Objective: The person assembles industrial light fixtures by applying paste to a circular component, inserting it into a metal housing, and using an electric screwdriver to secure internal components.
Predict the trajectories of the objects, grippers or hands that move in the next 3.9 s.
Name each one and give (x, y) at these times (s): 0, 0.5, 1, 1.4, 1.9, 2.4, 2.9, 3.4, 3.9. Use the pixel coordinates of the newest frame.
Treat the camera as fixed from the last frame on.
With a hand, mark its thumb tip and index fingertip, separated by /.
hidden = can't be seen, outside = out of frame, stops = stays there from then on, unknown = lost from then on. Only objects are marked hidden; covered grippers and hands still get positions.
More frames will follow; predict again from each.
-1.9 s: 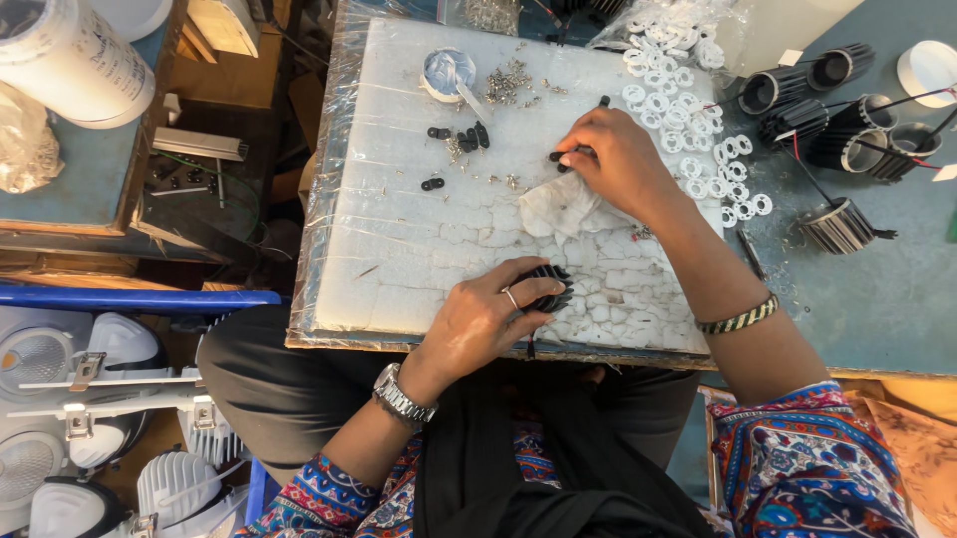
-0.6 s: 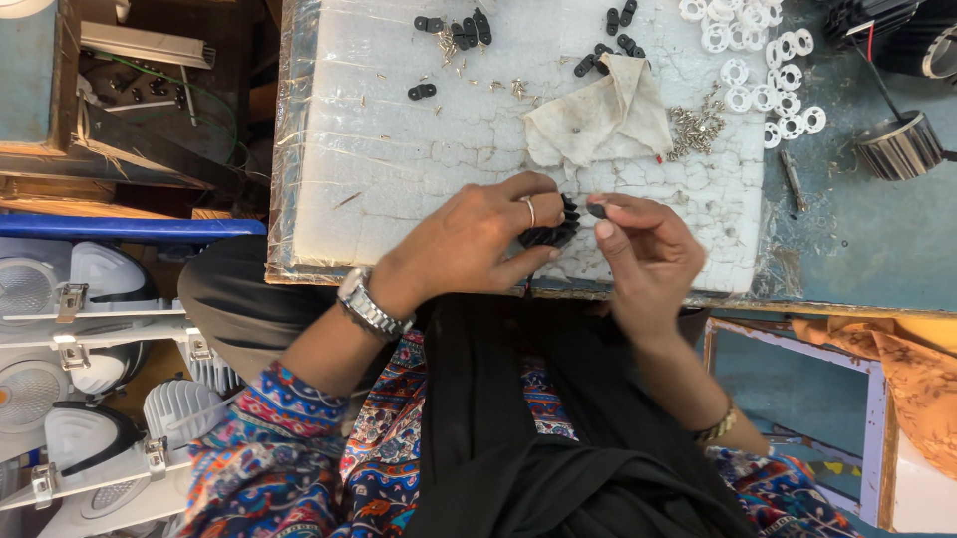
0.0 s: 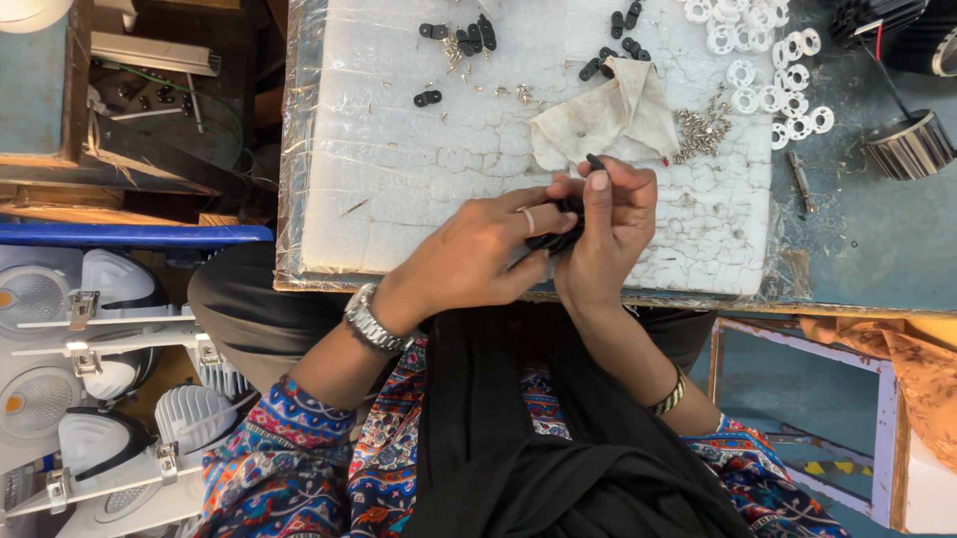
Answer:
small black plastic clip: (595, 163) (604, 136) (574, 224) (586, 217) (601, 223) (574, 227) (570, 214) hidden hidden
left hand: (545, 258)/(569, 218) (542, 251)/(558, 216) (554, 247)/(553, 211) (558, 251)/(561, 205) (575, 255)/(555, 213) (570, 256)/(559, 214) (566, 238)/(560, 227) stops
right hand: (598, 175)/(604, 171) (612, 149)/(617, 144) (579, 236)/(591, 232) (594, 230)/(604, 219) (610, 235)/(619, 222) (581, 231)/(580, 224) (590, 233)/(582, 220) (549, 93)/(546, 85) (701, 86)/(704, 72)

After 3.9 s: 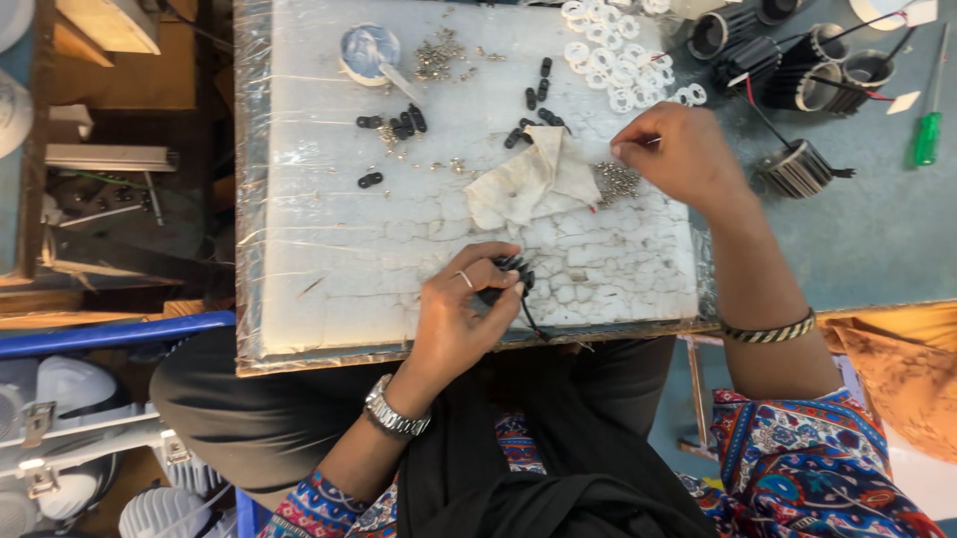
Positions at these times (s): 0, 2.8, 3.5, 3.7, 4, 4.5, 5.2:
green electric screwdriver: hidden hidden (708, 137) (707, 141) (691, 146) (661, 148) (637, 153)
left hand: (516, 285)/(508, 282) (517, 269)/(508, 264) (515, 268)/(508, 263) (516, 268)/(509, 264) (515, 265)/(509, 258) stops

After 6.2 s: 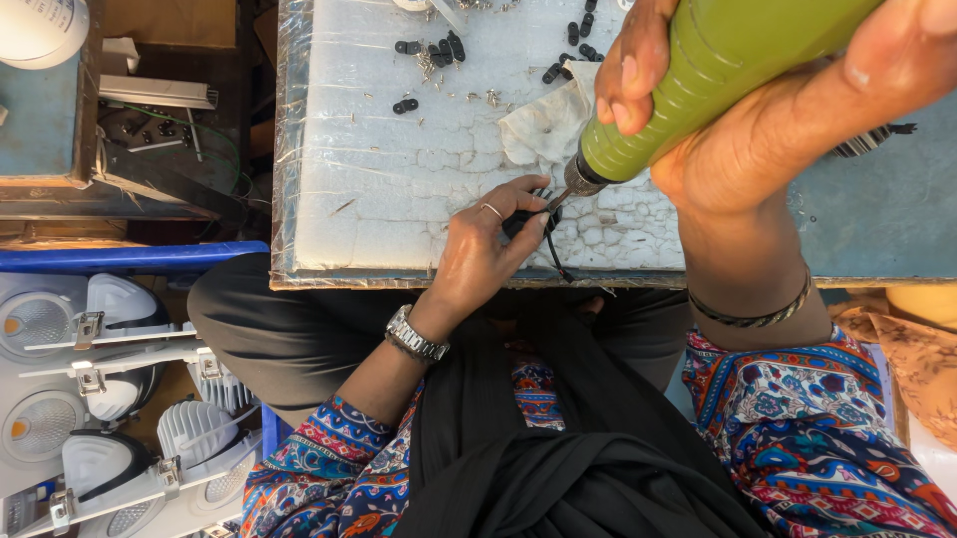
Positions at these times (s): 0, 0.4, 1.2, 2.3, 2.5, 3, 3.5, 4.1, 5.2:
green electric screwdriver: (691, 72) (661, 71) (659, 63) (679, 73) (663, 70) (641, 73) (618, 80) (613, 78) (740, 80)
right hand: (930, 118)/(672, 59) (932, 57)/(674, 62) outside/(684, 28) (936, 56)/(680, 49) (911, 51)/(655, 46) (894, 16)/(641, 64) (823, 19)/(619, 71) (788, 2)/(603, 62) outside/(669, 93)

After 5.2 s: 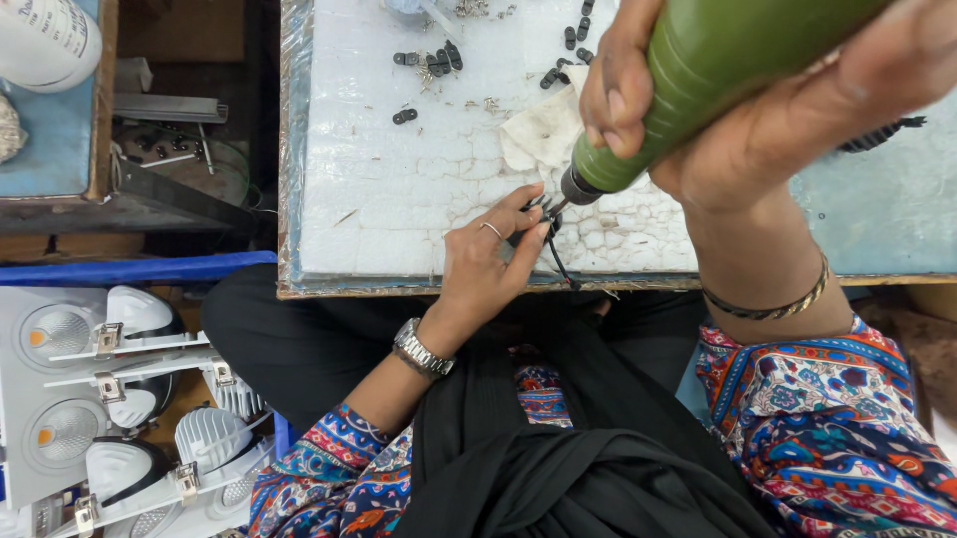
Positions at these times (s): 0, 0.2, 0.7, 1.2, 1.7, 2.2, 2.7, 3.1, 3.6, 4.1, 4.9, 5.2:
green electric screwdriver: (703, 78) (719, 84) (753, 84) (766, 70) (794, 33) outside outside outside (761, 19) (760, 82) (753, 69) (753, 76)
left hand: (543, 226)/(532, 220) (538, 232)/(532, 223) (541, 242)/(517, 216) (543, 253)/(525, 225) (523, 237)/(520, 210) (515, 95)/(519, 90) (523, 95)/(518, 91) (480, 108)/(472, 113) (511, 188)/(497, 182) (538, 215)/(504, 222) (553, 243)/(525, 195) (537, 253)/(513, 210)
right hand: (907, 105)/(645, 94) outside/(682, 118) outside/(750, 61) outside/(774, 51) outside/(798, 20) outside outside outside outside/(725, 20) outside/(801, 81) outside/(770, 74) outside/(769, 78)

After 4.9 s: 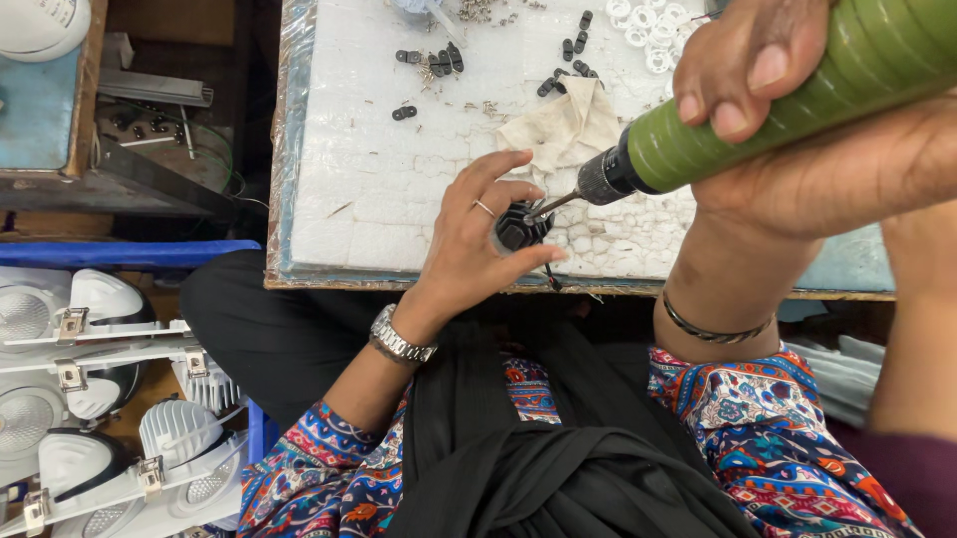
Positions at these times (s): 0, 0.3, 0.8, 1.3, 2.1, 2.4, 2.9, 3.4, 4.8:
green electric screwdriver: (778, 102) (774, 107) (764, 120) (735, 107) (743, 113) (736, 121) (735, 134) (742, 147) (720, 93)
left hand: (556, 254)/(530, 204) (537, 263)/(516, 217) (531, 251)/(522, 226) (532, 250)/(520, 229) (533, 252)/(519, 234) (534, 253)/(521, 234) (536, 250)/(520, 228) (536, 247)/(524, 216) (525, 229)/(520, 219)
right hand: outside/(794, 109) outside/(790, 111) outside/(784, 125) outside/(723, 95) outside/(675, 79) (924, 225)/(645, 74) (914, 248)/(642, 83) (898, 239)/(660, 94) (947, 38)/(768, 33)

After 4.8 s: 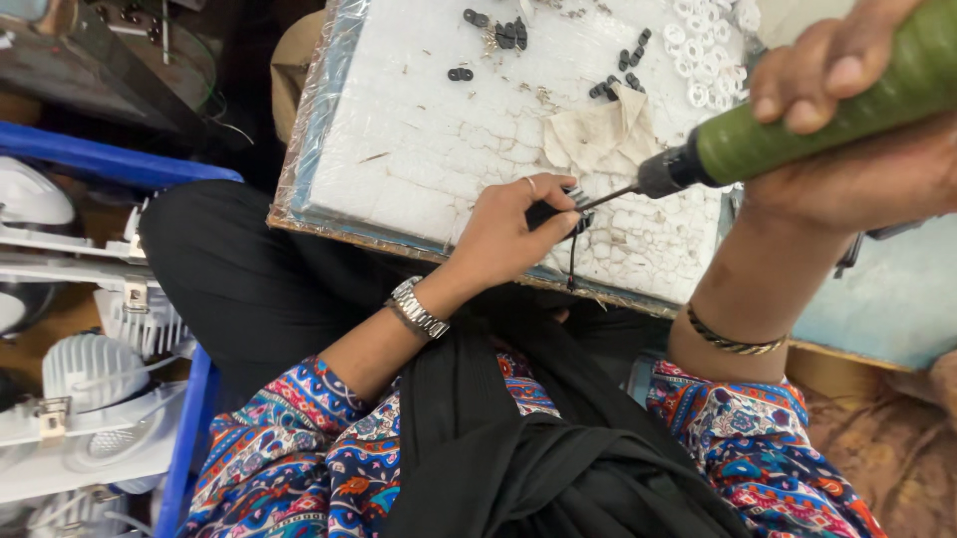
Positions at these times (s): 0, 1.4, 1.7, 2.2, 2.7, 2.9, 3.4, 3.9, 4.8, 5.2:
black finned heat sink housing with wire: (559, 212) (569, 209) (570, 211) (575, 217) (570, 215) (569, 212) (586, 227) (587, 243) (575, 222) (575, 222)
green electric screwdriver: (808, 120) (833, 126) (828, 127) (844, 122) (834, 118) (819, 114) (826, 112) (869, 80) outside (949, 76)
left hand: (569, 219)/(563, 209) (569, 228)/(562, 202) (562, 232)/(554, 205) (551, 231)/(552, 200) (545, 224)/(545, 198) (547, 217)/(545, 194) (557, 208)/(549, 205) (565, 231)/(541, 207) (667, 145)/(662, 140) (636, 101)/(609, 105)
right hand: outside/(871, 72) outside/(784, 103) outside/(758, 107) outside/(771, 85) outside/(764, 60) outside/(746, 78) outside/(839, 86) outside/(924, 29) outside outside

